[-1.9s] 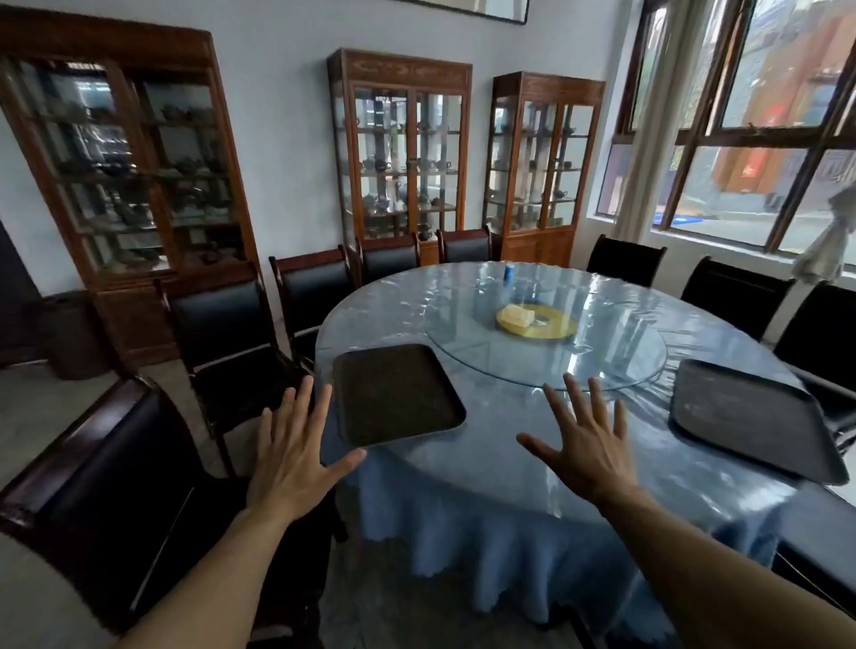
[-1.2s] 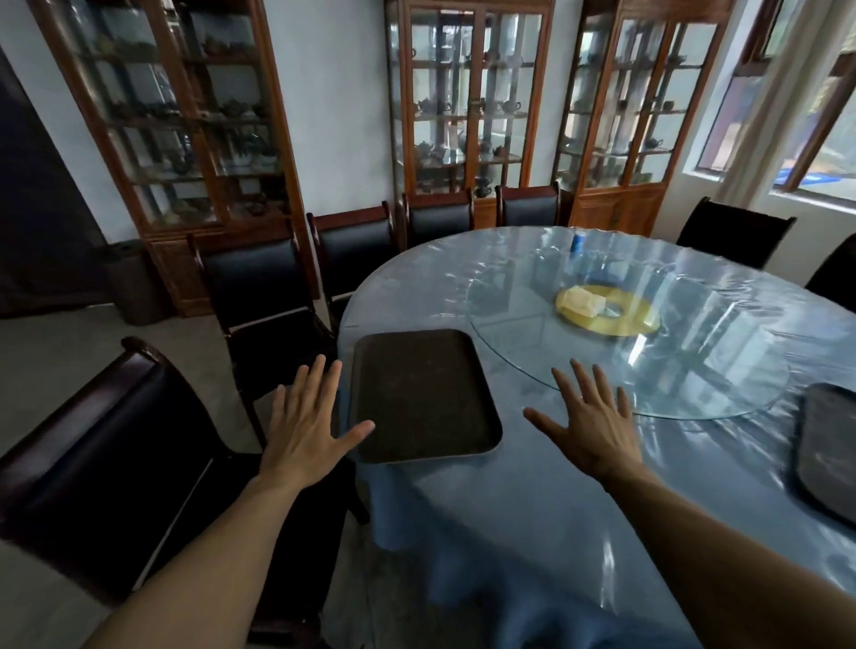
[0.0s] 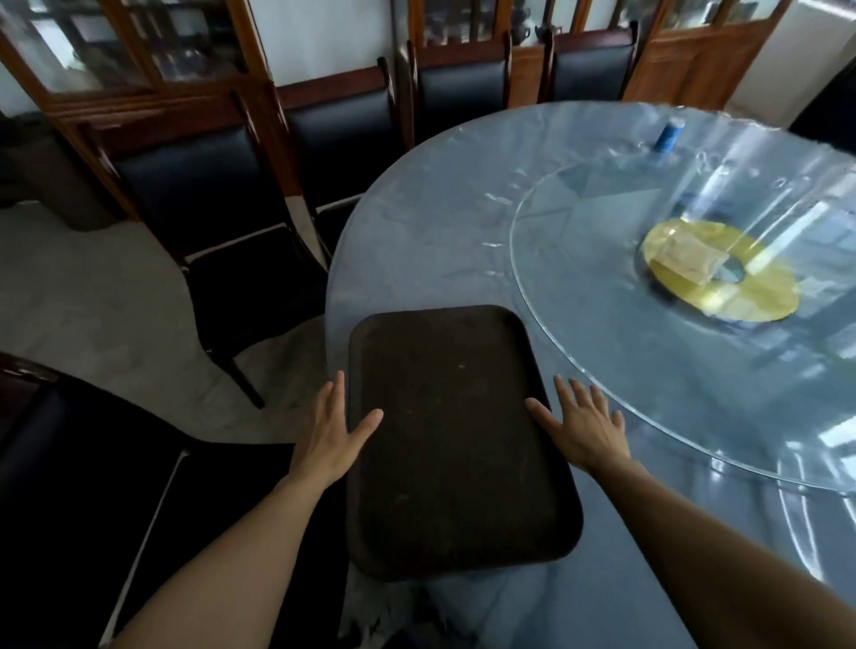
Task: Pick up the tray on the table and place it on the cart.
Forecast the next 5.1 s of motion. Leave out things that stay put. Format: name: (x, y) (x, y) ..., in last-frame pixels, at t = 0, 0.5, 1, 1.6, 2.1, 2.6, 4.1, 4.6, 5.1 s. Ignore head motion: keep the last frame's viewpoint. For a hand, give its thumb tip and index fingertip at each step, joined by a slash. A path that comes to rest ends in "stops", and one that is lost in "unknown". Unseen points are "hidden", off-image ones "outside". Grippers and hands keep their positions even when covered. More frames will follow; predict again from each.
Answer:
dark brown tray: (456, 434) (455, 430) (457, 426) (469, 390) (567, 404) outside hidden hidden hidden
left hand: (381, 407)/(338, 373) (371, 372)/(345, 386) (364, 350)/(361, 394) (374, 289)/(375, 344) (488, 267)/(478, 327) (831, 402)/(755, 465) unknown
right hand: (532, 400)/(560, 375) (522, 369)/(547, 378) (536, 335)/(543, 375) (596, 300)/(572, 350) (778, 349)/(708, 392) outside unknown

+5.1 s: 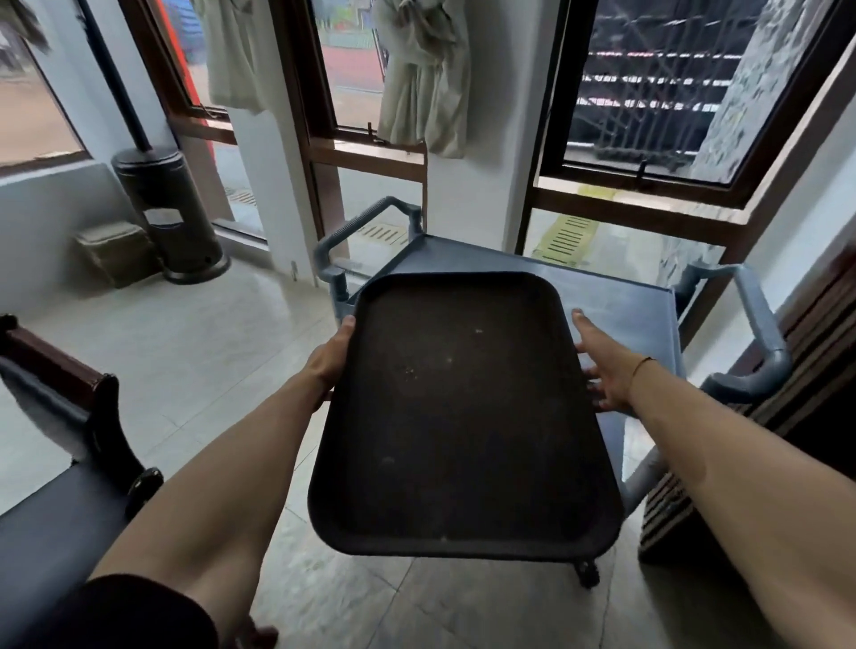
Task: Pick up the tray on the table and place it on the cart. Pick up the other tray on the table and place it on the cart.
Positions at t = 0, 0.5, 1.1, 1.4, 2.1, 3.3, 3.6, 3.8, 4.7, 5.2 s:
dark brown tray: (464, 404) (486, 324) (458, 271) (441, 264) (427, 295) (428, 307) stops
left hand: (350, 314)/(360, 349) (394, 252)/(399, 283) (394, 207)/(402, 239) (394, 206)/(397, 236) (389, 242)/(385, 268) (392, 254)/(379, 271) (387, 235)/(379, 239) (378, 224)/(369, 217) (268, 263)/(226, 251) outside
right hand: (570, 305)/(555, 359) (574, 243)/(560, 288) (533, 216)/(520, 248) (512, 214)/(497, 242) (489, 254)/(476, 279) (481, 275)/(499, 293) (466, 249)/(482, 250) (457, 231)/(474, 224) (365, 243)/(364, 230) (128, 338)/(117, 317)

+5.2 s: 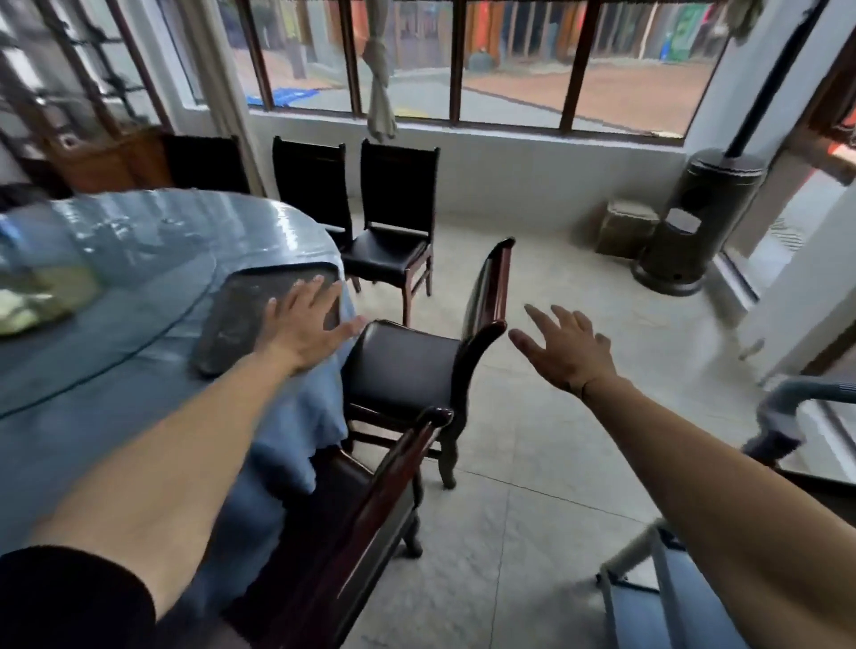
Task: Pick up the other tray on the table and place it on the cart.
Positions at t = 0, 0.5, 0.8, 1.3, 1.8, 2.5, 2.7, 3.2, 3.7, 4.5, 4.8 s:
dark brown tray with white scuffs: (261, 314) (261, 314) (261, 314) (261, 314) (261, 314) (283, 319) (284, 318) (279, 308) (258, 299) (239, 310) (291, 309)
left hand: (362, 320)/(339, 283) (158, 352)/(131, 326) (134, 354)/(105, 331) (189, 325)/(162, 317) (213, 314)/(189, 322) (233, 296)/(217, 318) (232, 295)/(216, 320) (213, 278)/(208, 319) (165, 268)/(173, 316) (117, 254)/(135, 318) (170, 233)/(181, 301)
right hand: (514, 331)/(530, 306) (325, 317)/(343, 292) (307, 308)/(324, 287) (302, 290)/(317, 274) (317, 286)/(335, 275) (318, 283)/(343, 293) (320, 273)/(331, 296) (315, 251)/(321, 281) (294, 224)/(292, 258) (327, 204)/(304, 244) (385, 202)/(368, 235)

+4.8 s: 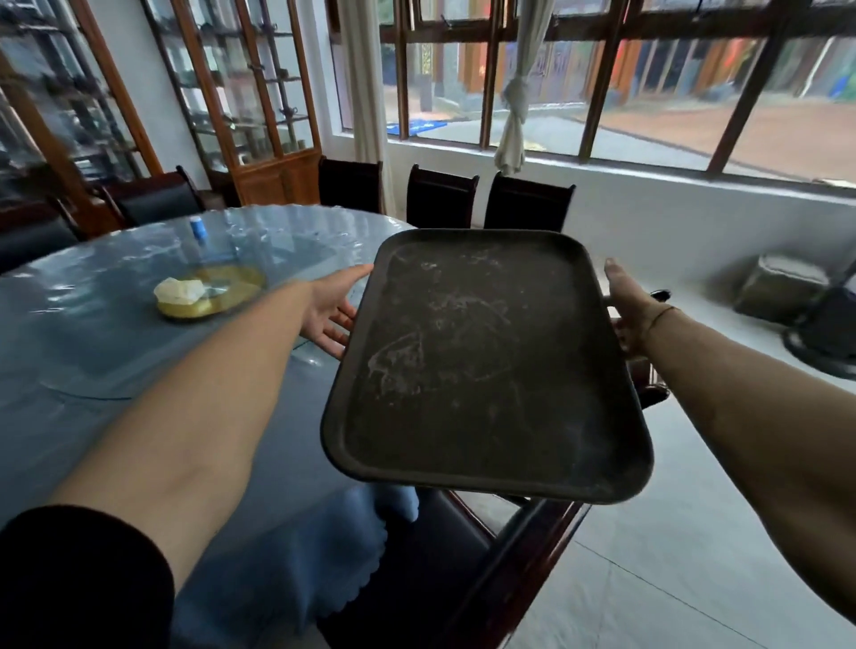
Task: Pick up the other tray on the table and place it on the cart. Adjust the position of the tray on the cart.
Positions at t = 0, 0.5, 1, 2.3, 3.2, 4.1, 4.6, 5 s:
dark brown tray with white scuffs: (484, 353) (711, 417) outside hidden hidden hidden hidden hidden
left hand: (379, 263)/(369, 325) (596, 282)/(557, 342) outside unknown
right hand: (605, 256)/(580, 288) outside unknown

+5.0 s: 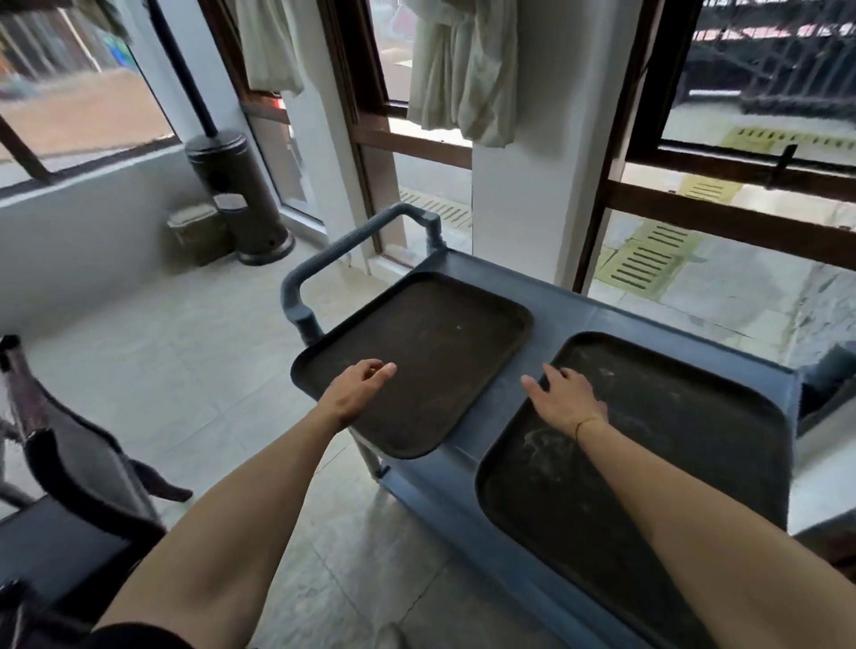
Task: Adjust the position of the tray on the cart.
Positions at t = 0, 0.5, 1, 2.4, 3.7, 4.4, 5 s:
dark brown tray: (417, 357) (417, 357) (417, 357) (386, 344) (435, 312) (431, 321) (425, 326)
left hand: (394, 363)/(384, 364) (308, 380)/(301, 368) (300, 377)/(307, 361) (321, 410)/(356, 373) (376, 367)/(399, 346) (348, 387)/(381, 357) (326, 384)/(359, 362)
right hand: (525, 375)/(546, 364) (409, 368)/(438, 354) (364, 375)/(399, 360) (331, 422)/(383, 390) (387, 374)/(417, 350) (385, 411)/(401, 372) (376, 423)/(393, 385)

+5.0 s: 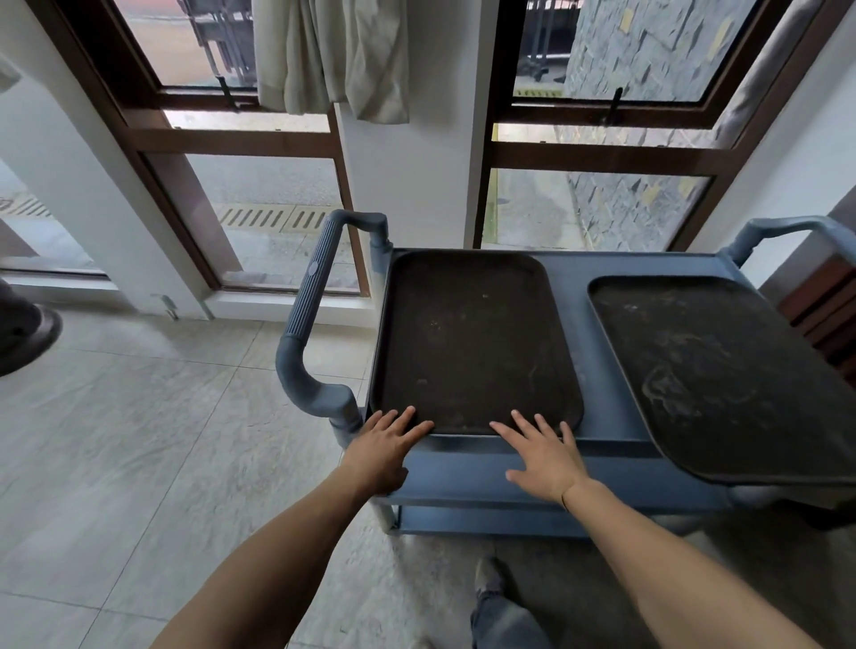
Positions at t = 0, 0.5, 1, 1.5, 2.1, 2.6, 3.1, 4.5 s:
dark brown tray with white scuffs: (716, 372) (716, 372) (716, 372) (716, 372) (716, 372) (716, 372) (715, 370) (689, 330)
left hand: (404, 464)/(429, 415) (404, 482)/(422, 420) (436, 474)/(425, 422) (539, 437)/(509, 391) (713, 448)/(665, 397) (751, 497)/(701, 423) (750, 478)/(720, 415) (728, 441)/(695, 384)
right hand: (506, 468)/(493, 417) (505, 486)/(493, 421) (497, 470)/(499, 421) (589, 435)/(588, 387) (760, 451)/(740, 400) (804, 499)/(762, 426) (800, 481)/(767, 422) (766, 434)/(738, 383)

